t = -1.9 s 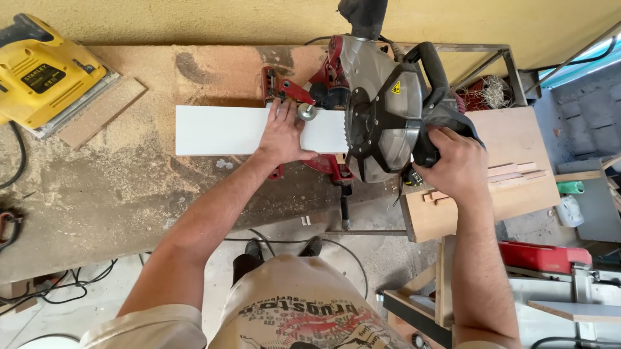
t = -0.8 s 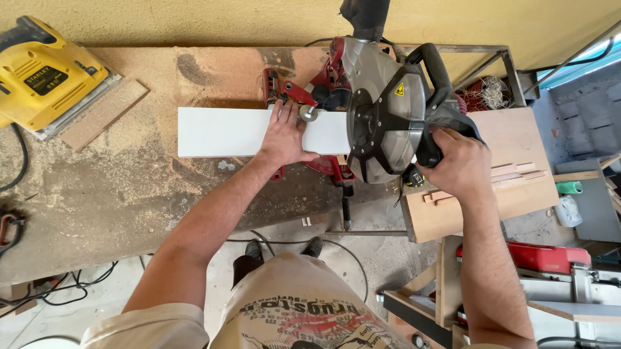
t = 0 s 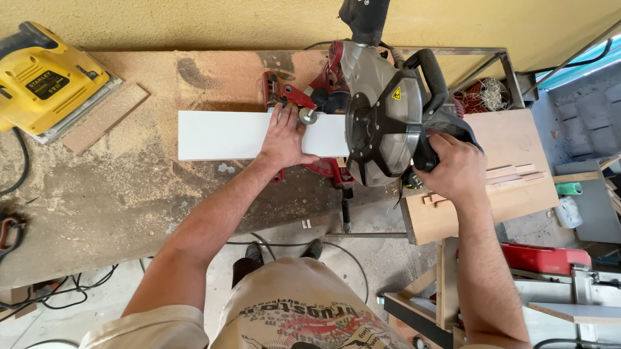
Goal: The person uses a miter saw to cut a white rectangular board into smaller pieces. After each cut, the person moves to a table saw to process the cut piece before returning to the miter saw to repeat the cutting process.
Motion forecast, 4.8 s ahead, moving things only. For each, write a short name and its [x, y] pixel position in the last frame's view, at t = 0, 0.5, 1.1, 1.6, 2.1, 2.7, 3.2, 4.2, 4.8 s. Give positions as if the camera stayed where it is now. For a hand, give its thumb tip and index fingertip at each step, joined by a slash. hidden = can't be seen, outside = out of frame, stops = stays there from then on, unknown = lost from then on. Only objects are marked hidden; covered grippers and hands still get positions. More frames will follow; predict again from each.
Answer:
right hand: [415, 161]/[429, 148] [412, 162]/[428, 151] [413, 163]/[427, 153] [411, 163]/[425, 154] [412, 164]/[424, 156] [409, 166]/[424, 157] stops

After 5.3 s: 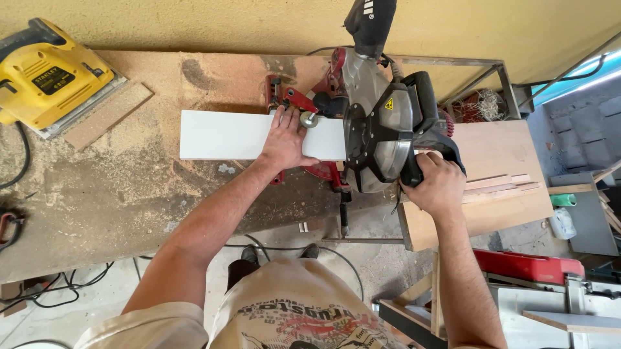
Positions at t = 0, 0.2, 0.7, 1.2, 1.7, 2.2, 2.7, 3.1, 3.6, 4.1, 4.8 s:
long white rectangular board: [263, 137] [263, 137] [262, 138] [263, 137] [267, 140] [268, 138] [276, 144] [276, 191] [358, 283] outside outside
small white board offcut: hidden hidden hidden hidden [371, 150] [376, 141] [390, 146] [389, 147] [389, 147] hidden hidden
miter saw head with black handle: [392, 135] [391, 136] [389, 138] [403, 120] [432, 79] [446, 67] [446, 67] [446, 67] [446, 67] hidden hidden
left hand: [318, 164]/[304, 129] [318, 164]/[304, 129] [318, 163]/[304, 129] [318, 163]/[305, 127] [321, 165]/[304, 126] [318, 165]/[306, 131] [297, 168]/[318, 147] [294, 218]/[322, 198] [314, 232]/[310, 216] outside outside
right hand: [404, 176]/[417, 168] [403, 176]/[417, 169] [397, 181]/[410, 171] [433, 153]/[447, 131] [476, 83]/[517, 43] [344, 169]/[350, 150] [359, 167]/[366, 157] [344, 204]/[341, 196] [428, 345]/[425, 323] outside outside

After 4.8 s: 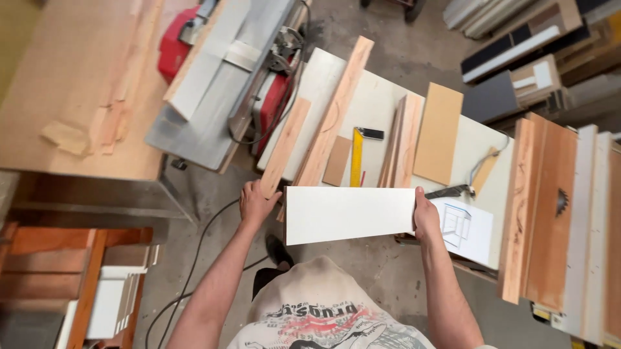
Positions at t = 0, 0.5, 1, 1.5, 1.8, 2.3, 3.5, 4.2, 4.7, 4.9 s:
long white rectangular board: [351, 213] [400, 204] [380, 177] [351, 183] [345, 180] [332, 173] [330, 169] [324, 180] [222, 323] outside
short wooden strip: [285, 147] [289, 140] [323, 157] [326, 159] [320, 160] stops
left hand: [279, 195]/[259, 183] [286, 182]/[269, 173] [316, 209]/[298, 197] [311, 212]/[299, 191] [305, 223]/[302, 221] [309, 218]/[297, 221] [301, 218]/[294, 223] [288, 246]/[278, 247] [255, 335]/[191, 348] outside
right hand: [418, 187]/[413, 198] [459, 181]/[451, 195] [431, 119]/[425, 129] [384, 115]/[384, 125] [362, 108]/[367, 119] [349, 112]/[351, 111] [347, 114]/[350, 111] [348, 116]/[347, 113] [224, 246]/[226, 247] [140, 308]/[145, 308]

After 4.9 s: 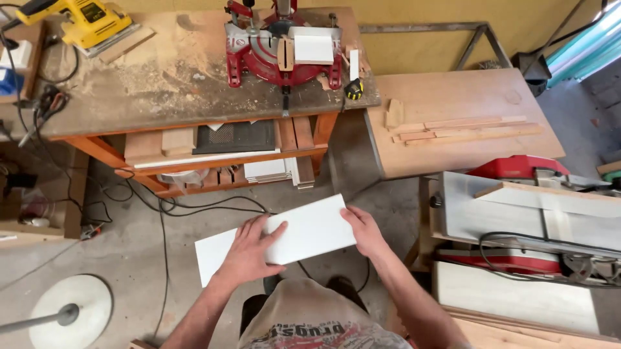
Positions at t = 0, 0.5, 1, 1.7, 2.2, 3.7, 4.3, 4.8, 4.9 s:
long white rectangular board: [276, 240] [231, 156] [234, 96] [240, 48] [229, 46] [219, 45] stops
small white board offcut: [313, 47] [313, 47] [340, 41] [351, 40] outside hidden hidden hidden hidden
miter saw head with black handle: hidden outside outside outside outside [319, 37] stops
left hand: [283, 270]/[285, 223] [243, 180]/[236, 139] [245, 120]/[241, 76] [247, 69]/[255, 39] [236, 64]/[247, 40] [247, 65]/[249, 40] [248, 63]/[252, 41] [254, 65]/[256, 43] [253, 65]/[257, 42]
right hand: [342, 210]/[335, 211] [337, 55]/[344, 61] [360, 51]/[363, 49] [365, 48]/[369, 49] [332, 18]/[330, 13] [307, 51]/[313, 40] [306, 49]/[311, 38] stops

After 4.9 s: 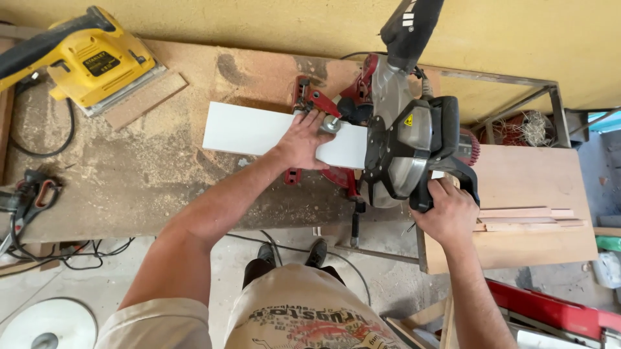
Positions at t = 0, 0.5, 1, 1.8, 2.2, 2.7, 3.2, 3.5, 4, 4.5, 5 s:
miter saw head with black handle: [412, 151] [418, 148] [433, 135] [430, 139] [429, 140] [426, 142] [424, 145] [422, 146] [420, 150] [428, 135] [452, 92]
right hand: [418, 199]/[427, 189] [425, 195]/[442, 185] [458, 173]/[474, 165] [438, 185]/[455, 164] [436, 186]/[452, 164] [431, 192]/[449, 170] [425, 194]/[447, 188] [424, 195]/[441, 188] [412, 200]/[435, 194] [448, 170]/[459, 163] [513, 90]/[560, 57]

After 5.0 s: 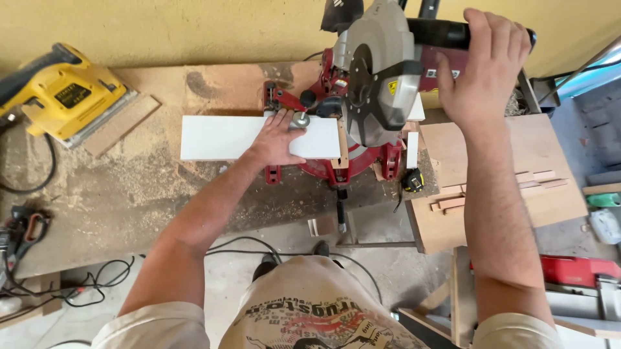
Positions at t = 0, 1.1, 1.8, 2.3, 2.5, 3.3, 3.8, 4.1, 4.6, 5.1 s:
long white rectangular board: [260, 138] [292, 210] outside outside outside outside outside outside outside outside
miter saw head with black handle: [400, 70] [377, 49] hidden hidden hidden hidden hidden hidden hidden hidden
left hand: [305, 165]/[307, 130] [309, 235]/[335, 204] [371, 342]/[368, 315] outside outside outside outside outside outside outside
right hand: [439, 54]/[466, 17] [354, 209]/[347, 197] outside outside outside outside outside outside outside outside

